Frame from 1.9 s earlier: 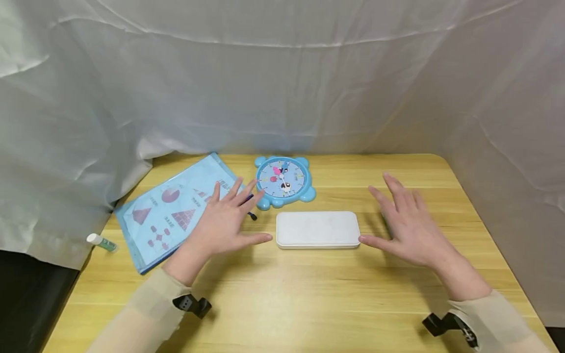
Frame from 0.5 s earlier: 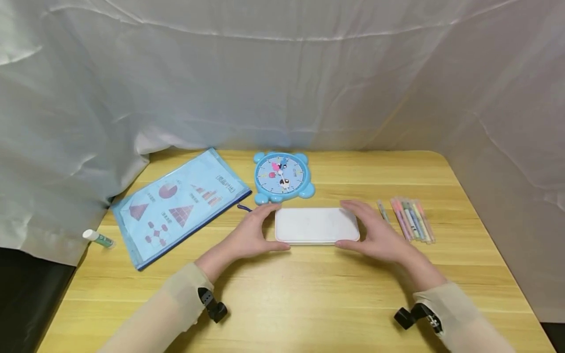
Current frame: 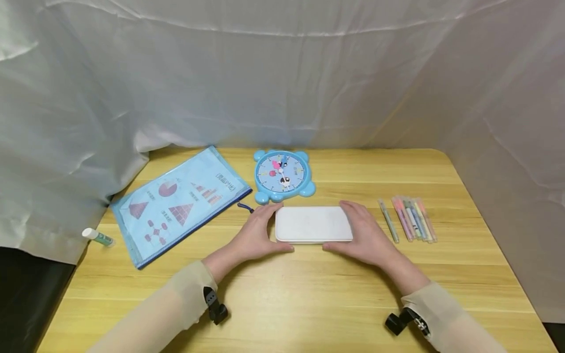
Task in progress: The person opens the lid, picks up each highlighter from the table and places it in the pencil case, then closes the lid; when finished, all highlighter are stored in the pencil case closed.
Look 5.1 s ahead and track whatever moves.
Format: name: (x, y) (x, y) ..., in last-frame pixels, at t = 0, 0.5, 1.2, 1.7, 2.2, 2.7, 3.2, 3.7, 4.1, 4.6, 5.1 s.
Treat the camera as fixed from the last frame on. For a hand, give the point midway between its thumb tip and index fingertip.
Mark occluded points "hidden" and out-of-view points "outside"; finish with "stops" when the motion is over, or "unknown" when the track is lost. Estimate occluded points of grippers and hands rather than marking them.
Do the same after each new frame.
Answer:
right hand: (334, 223) (333, 223) (333, 224) (334, 223) (336, 218) (340, 212) (344, 203) (354, 201) (355, 197) (353, 187) (354, 188)

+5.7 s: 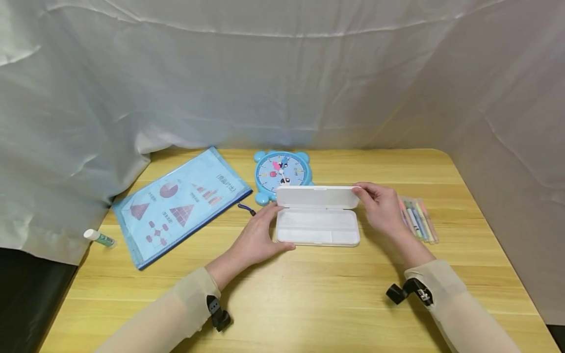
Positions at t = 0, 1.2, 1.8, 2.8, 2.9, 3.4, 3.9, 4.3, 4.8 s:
right hand: (354, 188) (354, 189) (354, 189) (370, 184) (375, 185) (399, 198) (393, 222) (391, 227) (391, 228)

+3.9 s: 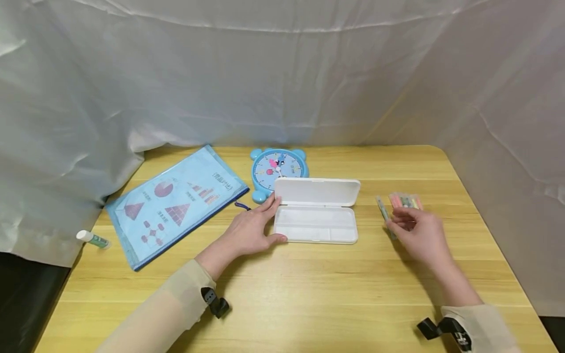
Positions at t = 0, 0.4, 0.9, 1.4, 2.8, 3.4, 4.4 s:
gray-green highlighter: (385, 215) (386, 216) (382, 216) (385, 199) (312, 213) (311, 223) (313, 223)
right hand: (391, 218) (389, 224) (388, 225) (393, 208) (323, 215) (321, 221) (368, 210)

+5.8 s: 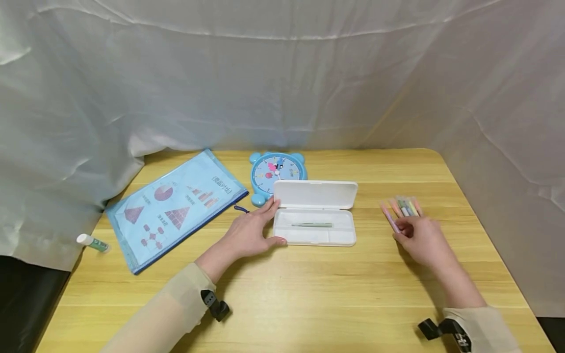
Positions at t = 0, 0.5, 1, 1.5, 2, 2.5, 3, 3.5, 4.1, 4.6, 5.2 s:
pink and purple highlighter: (391, 221) (386, 218) (388, 205) (382, 189) (342, 192) (319, 209) (311, 221) stops
coral pink highlighter: (396, 209) (396, 209) (396, 209) (396, 209) (396, 209) (396, 209) (396, 209) (396, 209) (396, 209) (396, 209) (397, 221)
right hand: (396, 230) (395, 229) (398, 217) (391, 199) (355, 200) (329, 212) (322, 220) (327, 217) (364, 205) (396, 210) (403, 227)

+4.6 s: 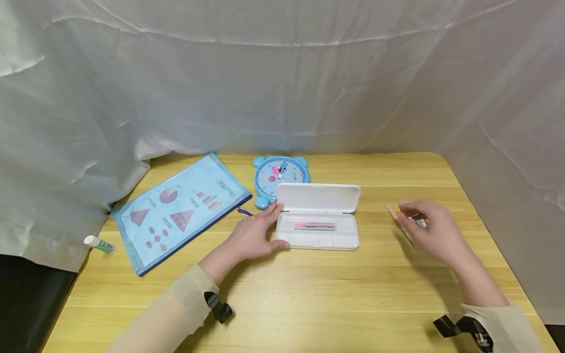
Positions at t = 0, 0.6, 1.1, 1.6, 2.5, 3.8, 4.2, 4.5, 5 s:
coral pink highlighter: (399, 224) (399, 224) (397, 223) (394, 218) (371, 193) (314, 219) stops
right hand: (399, 214) (407, 231) (402, 234) (404, 226) (381, 202) (324, 220) (323, 221) (330, 219) (364, 213)

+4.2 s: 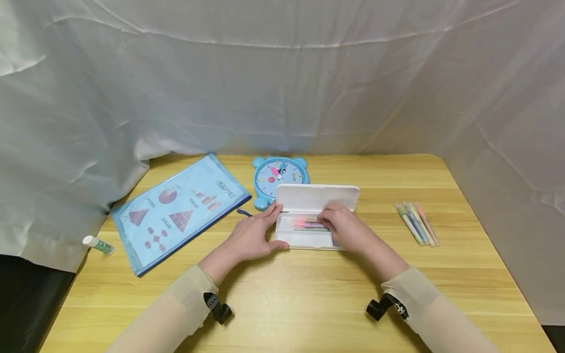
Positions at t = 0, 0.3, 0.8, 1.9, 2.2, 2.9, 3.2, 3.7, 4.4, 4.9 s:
white highlighter with green cap: (409, 224) (409, 224) (409, 224) (409, 224) (409, 221) (402, 214) (404, 202) (386, 185) (330, 199) (315, 215)
right hand: (323, 222) (329, 219) (363, 214) (417, 232) (413, 235) (412, 225) (411, 211) (394, 195) (345, 205) (328, 216)

